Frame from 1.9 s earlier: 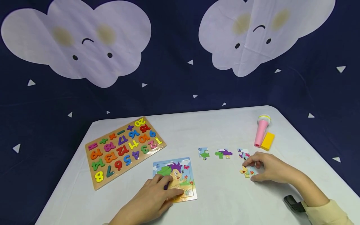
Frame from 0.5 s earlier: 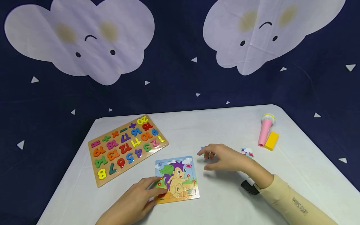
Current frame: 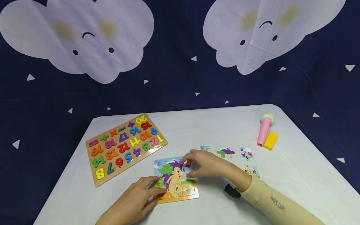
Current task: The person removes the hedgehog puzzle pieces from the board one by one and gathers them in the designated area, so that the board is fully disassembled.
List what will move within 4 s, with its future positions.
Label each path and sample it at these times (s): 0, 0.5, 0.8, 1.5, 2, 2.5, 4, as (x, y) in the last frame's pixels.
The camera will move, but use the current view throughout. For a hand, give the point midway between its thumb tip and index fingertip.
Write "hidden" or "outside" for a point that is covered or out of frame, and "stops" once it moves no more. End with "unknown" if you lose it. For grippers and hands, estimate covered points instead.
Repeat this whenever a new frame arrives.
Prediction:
left hand: (164, 200) (163, 200) (164, 200) (171, 202) stops
right hand: (184, 171) (175, 176) stops

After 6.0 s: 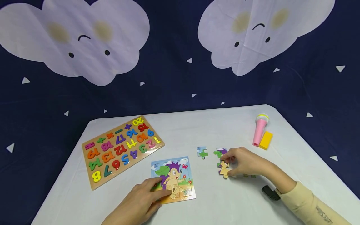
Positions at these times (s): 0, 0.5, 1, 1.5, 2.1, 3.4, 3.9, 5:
left hand: (169, 202) (170, 202) (170, 202) (166, 201) (155, 206) stops
right hand: (224, 169) (226, 170) (225, 170) (213, 166) (189, 169) (161, 183) stops

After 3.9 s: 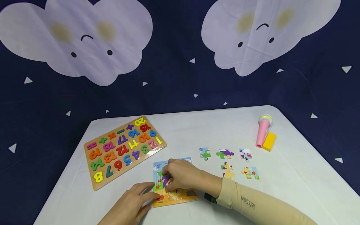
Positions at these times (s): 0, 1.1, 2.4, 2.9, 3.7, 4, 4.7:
puzzle piece with purple spikes and red flowers: (162, 184) (162, 183) (171, 174) (188, 169) (207, 170) stops
left hand: (158, 207) (158, 207) (159, 207) (165, 202) (171, 204) stops
right hand: (165, 185) (165, 186) (173, 176) (190, 170) (209, 171) stops

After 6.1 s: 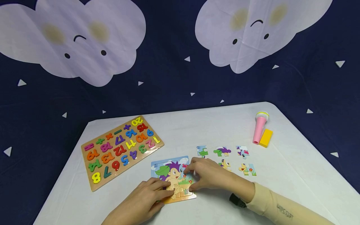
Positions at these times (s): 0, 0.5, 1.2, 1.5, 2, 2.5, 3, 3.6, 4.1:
corner puzzle piece with grass, sand and rock: (186, 189) (185, 188) (185, 188) (185, 188) (185, 188) (186, 187) (186, 186) (203, 181) (241, 181)
right hand: (188, 183) (185, 187) (186, 188) (186, 188) (186, 189) (186, 186) (187, 185) (204, 181) (240, 180)

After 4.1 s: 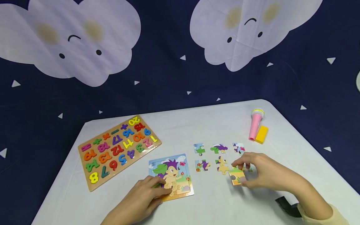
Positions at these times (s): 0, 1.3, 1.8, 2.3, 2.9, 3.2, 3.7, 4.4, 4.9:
corner puzzle piece with grass, sand and rock: (237, 177) (251, 185) stops
left hand: (170, 198) (169, 198) (169, 198) (169, 198) (166, 199) (163, 200) (163, 201) stops
right hand: (237, 176) (252, 186) (252, 186) (246, 181) (212, 173) (196, 176) (181, 184) (172, 188) (171, 191)

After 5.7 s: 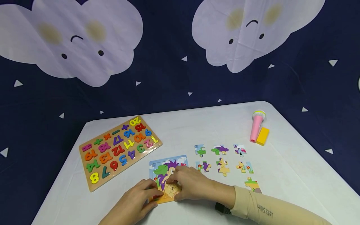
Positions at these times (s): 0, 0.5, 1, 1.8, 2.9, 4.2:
hedgehog legs puzzle piece, beige and orange: (171, 190) (171, 191) (171, 190) (179, 185) (221, 180) (228, 185)
right hand: (171, 194) (171, 195) (171, 195) (179, 188) (220, 183) (228, 190)

